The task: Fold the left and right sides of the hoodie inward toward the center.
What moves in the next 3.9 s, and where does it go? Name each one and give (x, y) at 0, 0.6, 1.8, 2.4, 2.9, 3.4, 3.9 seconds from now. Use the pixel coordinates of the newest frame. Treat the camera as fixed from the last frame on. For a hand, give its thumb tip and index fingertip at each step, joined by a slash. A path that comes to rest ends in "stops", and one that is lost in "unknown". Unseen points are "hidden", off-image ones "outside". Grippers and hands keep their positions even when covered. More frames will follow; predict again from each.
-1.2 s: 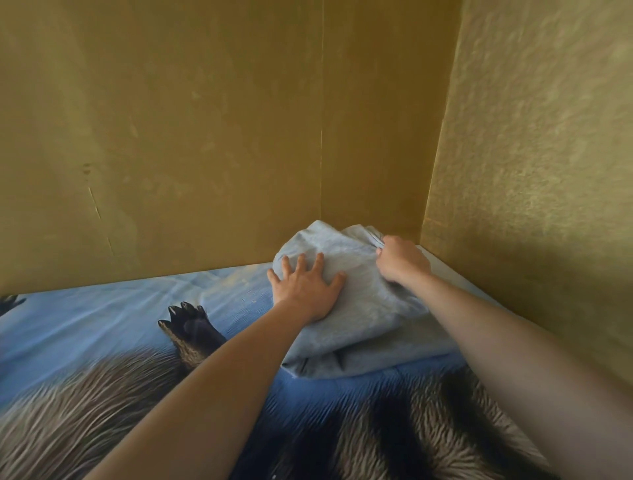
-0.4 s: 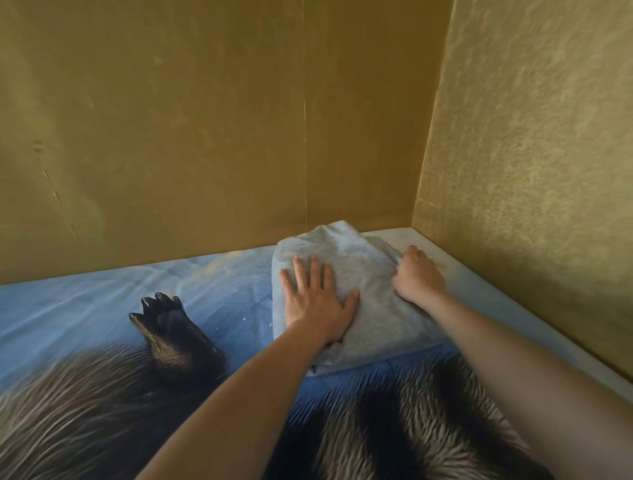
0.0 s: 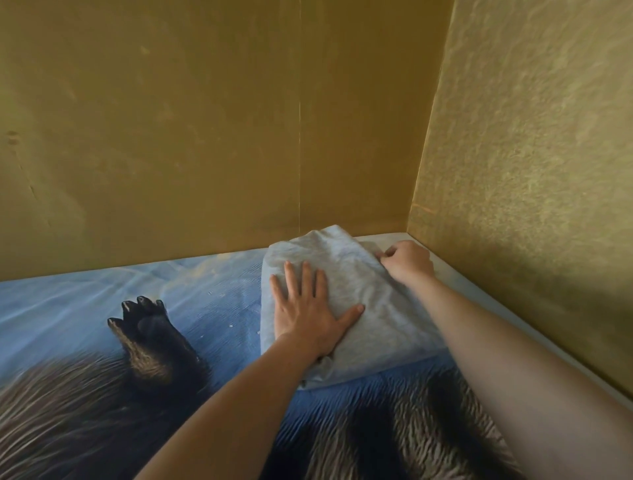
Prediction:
folded gray hoodie: (348, 307) (351, 309) (352, 310) (342, 312) (342, 310) (335, 307) (334, 308)
left hand: (361, 304)/(318, 265) (362, 304)/(321, 265) (361, 306)/(320, 268) (329, 281)/(309, 259) (320, 295)/(303, 270) (309, 375)/(287, 319) (273, 386)/(296, 320)
right hand: (373, 250)/(383, 263) (392, 252)/(401, 263) (391, 241)/(386, 244) (359, 280)/(362, 264) (361, 278)/(366, 268) (345, 303)/(358, 284) (349, 311)/(358, 285)

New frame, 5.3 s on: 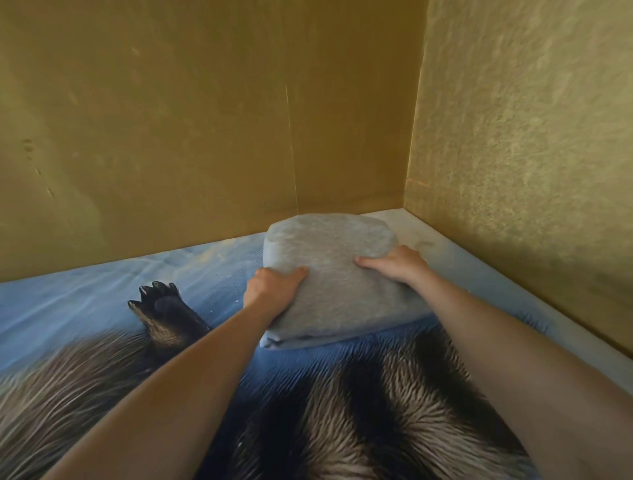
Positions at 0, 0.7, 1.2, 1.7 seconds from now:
folded gray hoodie: (339, 280) (359, 251) (380, 229) (384, 236)
left hand: (306, 266)/(275, 281) (331, 242)/(297, 249) (362, 220)/(328, 228) (372, 217)/(350, 197)
right hand: (352, 258)/(379, 260) (373, 232)/(401, 222) (397, 209)/(420, 189) (388, 206)/(400, 191)

